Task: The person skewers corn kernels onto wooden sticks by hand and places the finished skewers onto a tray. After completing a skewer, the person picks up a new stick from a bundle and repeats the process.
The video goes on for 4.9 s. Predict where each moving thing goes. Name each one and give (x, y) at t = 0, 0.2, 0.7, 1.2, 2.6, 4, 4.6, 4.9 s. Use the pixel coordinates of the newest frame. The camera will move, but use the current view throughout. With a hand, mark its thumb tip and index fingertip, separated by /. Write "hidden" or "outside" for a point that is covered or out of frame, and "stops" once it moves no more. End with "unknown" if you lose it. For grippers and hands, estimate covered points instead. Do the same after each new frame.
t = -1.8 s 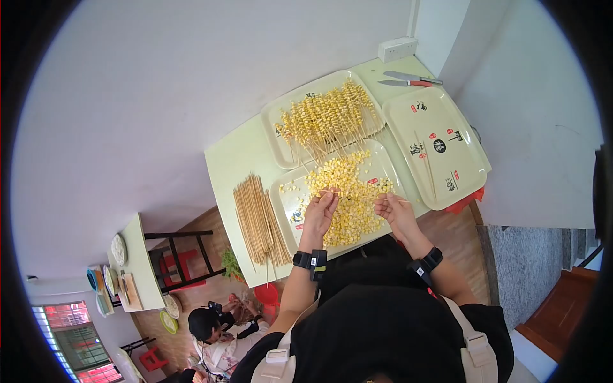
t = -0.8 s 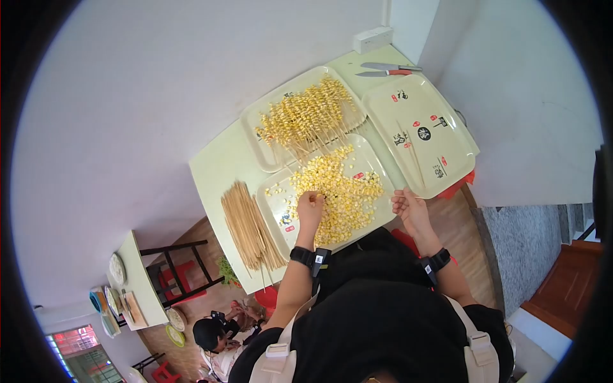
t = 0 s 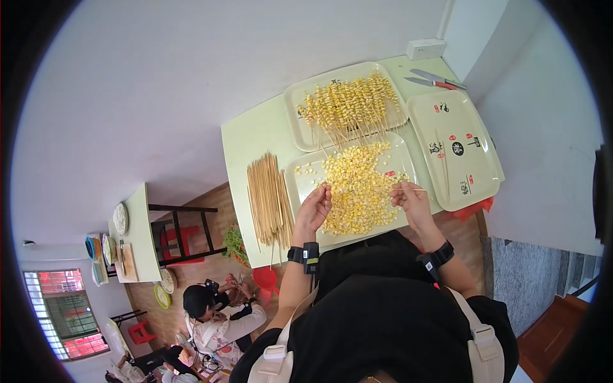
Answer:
wooden skewer with corn kernels: (371, 187) (373, 188) (380, 190) (380, 189) (384, 185) (374, 185) (392, 182) (406, 182)
left hand: (320, 189)/(325, 185) (321, 186)/(326, 184) (328, 186)/(332, 182) (347, 185)/(349, 183) (337, 179)/(342, 173) (337, 177)/(336, 172) (342, 179)/(338, 173) (357, 181)/(356, 175)
right hand: (406, 182)/(395, 189) (407, 183)/(396, 189) (411, 189)/(401, 193) (411, 188)/(399, 192) (419, 185)/(408, 189) (406, 189)/(396, 190) (427, 181)/(417, 185) (440, 188)/(430, 190)

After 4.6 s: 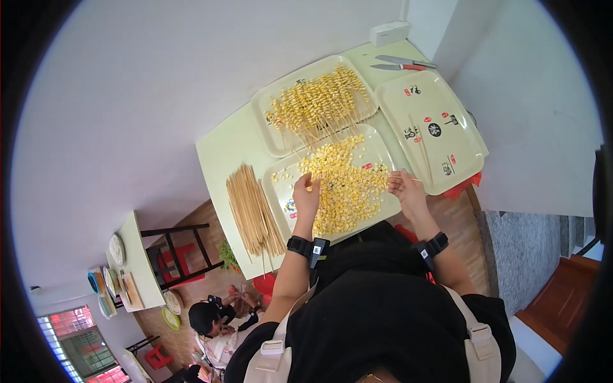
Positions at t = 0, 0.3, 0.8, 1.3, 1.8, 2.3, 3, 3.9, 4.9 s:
wooden skewer with corn kernels: (367, 176) (382, 174) (379, 180) (349, 181) (343, 184) (356, 188) (363, 184) (365, 186) (358, 185)
left hand: (317, 180)/(313, 175) (333, 180)/(331, 174) (327, 176)/(327, 177) (298, 190)/(300, 185) (290, 197)/(292, 191) (305, 200)/(308, 195) (305, 201)/(302, 198) (314, 194)/(313, 192) (306, 194)/(313, 190)
right hand: (404, 170)/(393, 175) (418, 175)/(408, 178) (414, 176)/(404, 181) (380, 171)/(371, 179) (372, 174)/(363, 182) (387, 175)/(378, 183) (405, 174)/(394, 179) (403, 178)/(393, 184) (388, 175)/(379, 183)

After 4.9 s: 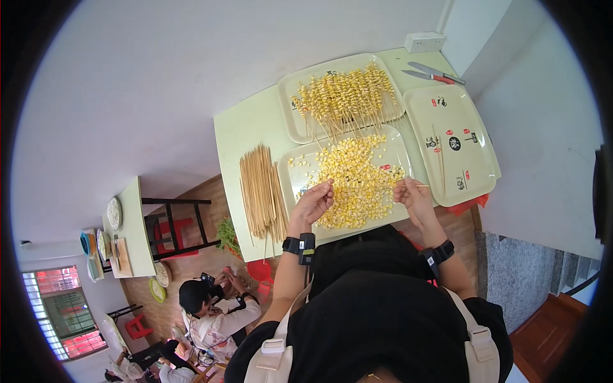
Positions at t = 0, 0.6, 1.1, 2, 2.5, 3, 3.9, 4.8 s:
wooden skewer with corn kernels: (378, 183) (371, 184) (380, 183) (381, 183) (380, 180) (367, 181) (347, 108) hidden
left hand: (324, 184)/(331, 181) (316, 184)/(316, 182) (326, 191)/(323, 187) (329, 180)/(328, 181) (326, 177)/(326, 176) (324, 180)/(326, 176) (299, 196)/(300, 192) (265, 202)/(262, 200)
right hand: (409, 178)/(399, 185) (410, 178)/(400, 183) (416, 180)/(407, 184) (415, 180)/(404, 185) (415, 178)/(403, 183) (407, 180)/(397, 186) (361, 132)/(358, 138) (423, 171)/(420, 170)

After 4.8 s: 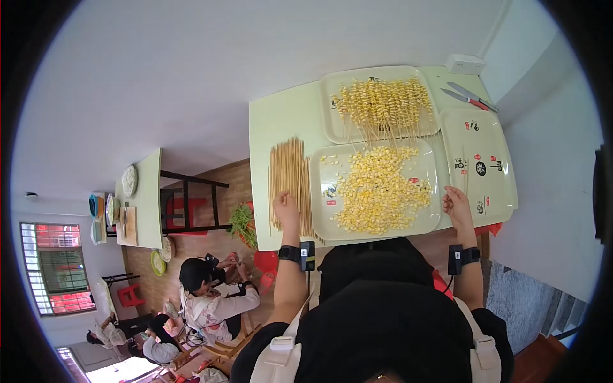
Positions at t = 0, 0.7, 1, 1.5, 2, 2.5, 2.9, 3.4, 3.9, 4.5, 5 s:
bunch of wooden sticks: (279, 188) (279, 182) (272, 187) (260, 196) (376, 175) (472, 184) (464, 185) stops
wooden skewer with corn kernels: hidden hidden hidden hidden hidden hidden hidden hidden (475, 185) (457, 202) (398, 202)
left hand: (291, 195)/(288, 192) (286, 191)/(275, 190) (277, 195)/(272, 195) (266, 201)/(266, 200) (377, 188)/(375, 179) (413, 186)/(408, 180) (365, 194)/(362, 191) (348, 194)/(347, 191) (335, 196)/(335, 194) (343, 204)/(341, 198) (341, 191)/(341, 190)
right hand: (449, 190)/(446, 188) (440, 201)/(437, 200) (430, 200)/(427, 200) (417, 198)/(414, 199) (394, 175)/(392, 179) (466, 181)/(470, 180) (470, 183)/(476, 175) (468, 185)/(471, 180) (473, 192)/(472, 188) (468, 199)/(464, 199) (405, 201)/(396, 201)

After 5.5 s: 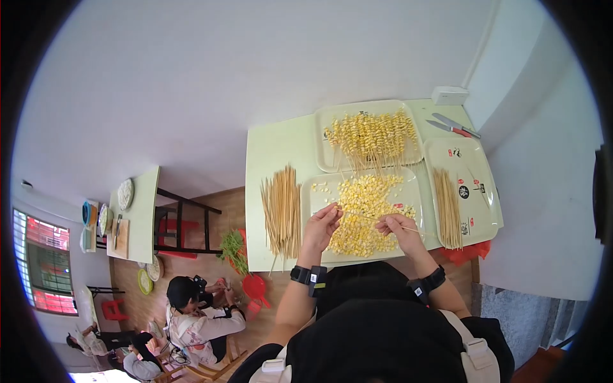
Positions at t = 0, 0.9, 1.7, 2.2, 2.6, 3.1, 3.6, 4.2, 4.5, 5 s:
wooden skewer with corn kernels: (381, 221) (402, 230) (378, 208) (389, 224) (387, 222) (383, 217) (384, 223) (371, 228) (362, 221) (388, 220)
left hand: (334, 210)/(337, 204) (364, 212)/(363, 209) (321, 216)/(319, 212) (323, 220)/(323, 216) (332, 217)/(330, 216) (336, 211)/(335, 208) (340, 212)/(338, 210) (337, 217)/(336, 214) (353, 219)/(351, 216) (330, 230)/(328, 225)
right hand: (389, 219)/(381, 221) (404, 230)/(398, 229) (406, 214)/(399, 217) (421, 228)/(415, 231) (422, 223)/(413, 226) (411, 214)/(401, 219) (412, 225)/(401, 227) (393, 237)/(384, 235) (387, 224)/(378, 225) (422, 225)/(412, 227)

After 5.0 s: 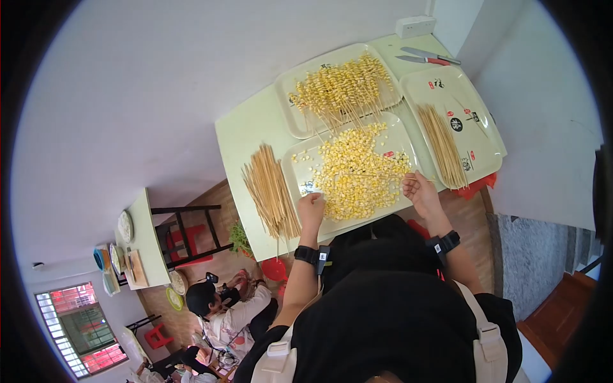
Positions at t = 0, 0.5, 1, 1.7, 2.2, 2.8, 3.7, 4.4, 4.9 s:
wooden skewer with corn kernels: (379, 175) (381, 178) (377, 179) (366, 187) (396, 174) (387, 183) (373, 183) (364, 183) (380, 177)
left hand: (321, 199)/(319, 195) (326, 188)/(325, 186) (323, 183)/(321, 180) (336, 185)/(334, 183) (332, 190)/(326, 183) (332, 187)/(331, 185) (328, 181)/(325, 179) (344, 181)/(341, 179) (332, 197)/(329, 193)
right hand: (418, 172)/(407, 176) (423, 174)/(412, 178) (403, 170)/(391, 176) (390, 190)/(381, 191) (430, 169)/(417, 174) (420, 173)/(408, 179) (401, 182)/(391, 186) (391, 181)/(381, 185) (415, 172)/(403, 176)

